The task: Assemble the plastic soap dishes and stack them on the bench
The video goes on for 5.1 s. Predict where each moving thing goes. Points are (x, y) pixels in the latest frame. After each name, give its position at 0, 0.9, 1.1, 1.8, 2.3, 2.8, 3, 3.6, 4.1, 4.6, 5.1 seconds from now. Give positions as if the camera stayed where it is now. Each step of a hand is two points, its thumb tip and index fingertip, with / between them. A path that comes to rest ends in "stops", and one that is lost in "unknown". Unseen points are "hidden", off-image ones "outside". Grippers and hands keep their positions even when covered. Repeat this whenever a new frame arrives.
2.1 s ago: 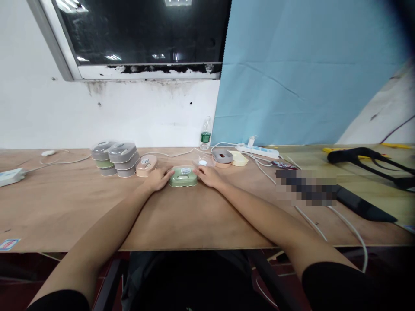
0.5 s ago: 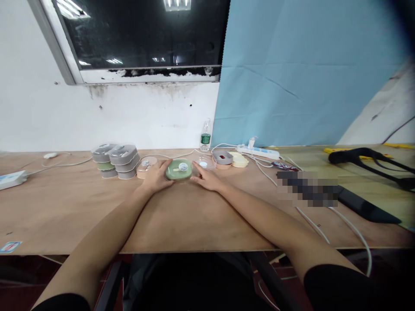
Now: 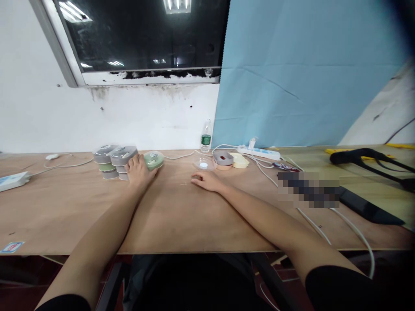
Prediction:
cream soap dish base: (240, 160) (240, 160) (240, 160) (239, 158) (244, 150) (182, 172) (185, 175) (189, 181) stops
left hand: (157, 167)/(144, 154) (157, 165)/(148, 155) (163, 168)/(160, 158) (177, 186)/(177, 178) (177, 186)/(177, 179) (174, 175)/(170, 159) (174, 175)/(173, 164) (177, 182)/(177, 182) (177, 182)/(177, 181) (176, 180)/(176, 172) (176, 181)/(175, 171)
right hand: (193, 180)/(192, 176) (200, 168)/(198, 166) (216, 158)/(215, 154) (241, 160)/(241, 161) (242, 157)/(246, 156) (198, 170)/(197, 168) (199, 168)/(199, 172) (205, 166)/(205, 164) (204, 168)/(207, 166) (204, 167)/(204, 164) (202, 169)/(201, 166)

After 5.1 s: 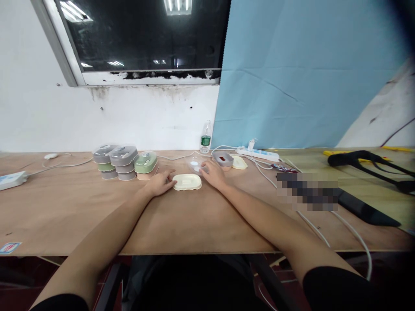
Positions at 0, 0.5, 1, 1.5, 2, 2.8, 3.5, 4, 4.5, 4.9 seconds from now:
grey slotted soap dish body: (223, 158) (220, 157) (205, 151) (185, 174) (188, 178) stops
clear plastic lid: (195, 163) (198, 166) (198, 166) (198, 166) (198, 166) (198, 167) (189, 168) (189, 172) stops
left hand: (175, 182)/(175, 171) (175, 182)/(176, 177) (175, 181)/(173, 165) (174, 173)/(173, 165) (178, 178)/(177, 174) (179, 182)/(180, 180) (176, 178)/(174, 162) (178, 176)/(176, 163) (179, 179)/(178, 171) (178, 175)/(180, 172)
right hand: (202, 170)/(200, 167) (219, 162)/(220, 157) (217, 161)/(215, 158) (199, 175)/(198, 164) (199, 169)/(198, 170) (204, 169)/(204, 164) (201, 170)/(200, 165) (200, 170)/(200, 164) (199, 169)/(196, 172) (198, 171)/(196, 174)

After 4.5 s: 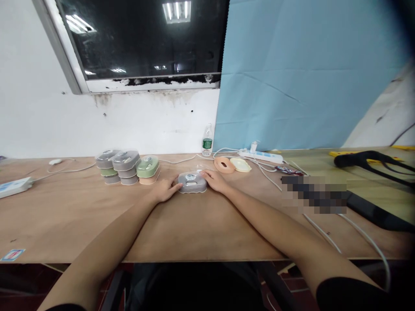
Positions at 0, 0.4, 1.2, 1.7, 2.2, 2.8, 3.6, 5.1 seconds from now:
grey slotted soap dish body: (192, 184) (192, 184) (192, 186) (190, 183) (149, 159) (148, 159) stops
clear plastic lid: (192, 179) (192, 178) (191, 181) (189, 179) (149, 154) (148, 154) stops
cream soap dish base: (241, 164) (241, 164) (241, 164) (241, 164) (241, 164) (241, 164) (241, 163) (193, 183)
left hand: (181, 183)/(180, 175) (181, 179)/(183, 176) (182, 183)/(185, 176) (186, 197)/(188, 177) (157, 167)/(147, 154) (153, 164)/(144, 153) (181, 191)/(181, 183) (181, 191)/(183, 181)
right hand: (202, 173)/(198, 175) (200, 175)/(199, 177) (200, 175)/(196, 172) (201, 174)/(197, 171) (198, 181)/(197, 177) (198, 181)/(197, 179) (227, 163)/(230, 166) (205, 170)/(208, 177)

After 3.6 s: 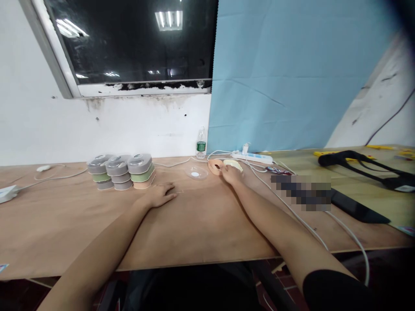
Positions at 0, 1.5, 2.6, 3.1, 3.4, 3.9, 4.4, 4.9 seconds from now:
cream soap dish base: (233, 165) (187, 186) (181, 198) (181, 202) (181, 202) (181, 202) hidden hidden
peach slotted soap dish body: (216, 166) (216, 166) (203, 170) (185, 176) (181, 183) (181, 196) stops
left hand: (176, 195)/(176, 186) (176, 194)/(179, 185) (175, 189)/(177, 191) (173, 186)/(168, 167) (173, 184)/(174, 176) (175, 188)/(173, 192) (176, 186)/(176, 190) (176, 183)/(171, 189)
right hand: (221, 165)/(224, 168) (200, 173)/(202, 179) (203, 176)/(205, 175) (193, 177)/(195, 174) (187, 180)/(190, 182) (189, 185)/(193, 189) (191, 184)/(189, 186) (191, 183)/(193, 186)

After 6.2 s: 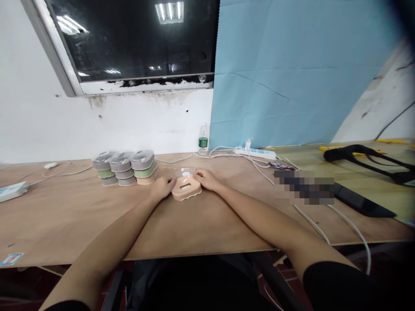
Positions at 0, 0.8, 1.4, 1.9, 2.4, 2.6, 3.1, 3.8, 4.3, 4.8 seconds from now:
peach slotted soap dish body: (186, 187) (187, 191) (187, 191) (187, 191) (188, 193) (187, 192) (187, 191) (183, 180) (180, 178) (165, 175)
clear plastic lid: (185, 173) (186, 174) (185, 172) (186, 184) (187, 186) (185, 186) (186, 187) (182, 175) (180, 173) (165, 170)
left hand: (176, 179)/(173, 188) (174, 177)/(174, 177) (173, 176)/(170, 161) (175, 180)/(176, 182) (178, 182)/(179, 179) (175, 178)/(176, 178) (184, 198)/(185, 178) (178, 183)/(175, 170) (174, 181)/(177, 168) (173, 180)/(169, 172)
right hand: (193, 176)/(194, 179) (198, 178)/(197, 175) (197, 173)/(197, 166) (192, 175)/(198, 183) (192, 181)/(192, 182) (191, 184)/(189, 177) (190, 181)/(188, 177) (188, 188)/(187, 173) (188, 190)/(185, 175) (188, 189)/(186, 182)

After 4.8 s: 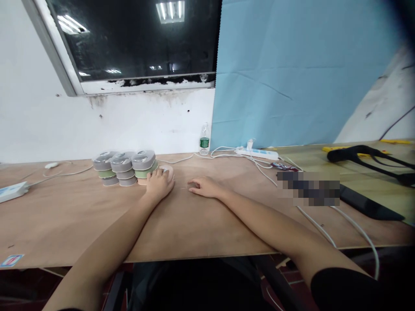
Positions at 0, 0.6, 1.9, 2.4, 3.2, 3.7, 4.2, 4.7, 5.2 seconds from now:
peach slotted soap dish body: (167, 175) (163, 177) (166, 174) (180, 181) (182, 184) stops
clear plastic lid: (167, 170) (163, 173) (166, 169) (179, 176) (203, 170) (190, 171) (191, 172) (196, 169) (196, 162)
left hand: (175, 181)/(171, 172) (188, 197)/(193, 186) (178, 184)/(174, 172) (181, 187)/(176, 171) (182, 190)/(180, 177) stops
right hand: (190, 190)/(187, 183) (191, 190)/(187, 185) (191, 188)/(187, 186) (189, 187)/(190, 172) (209, 164)/(211, 163) (197, 178)/(197, 176) (198, 176)/(196, 171) (198, 177)/(198, 172) (196, 181)/(194, 178)

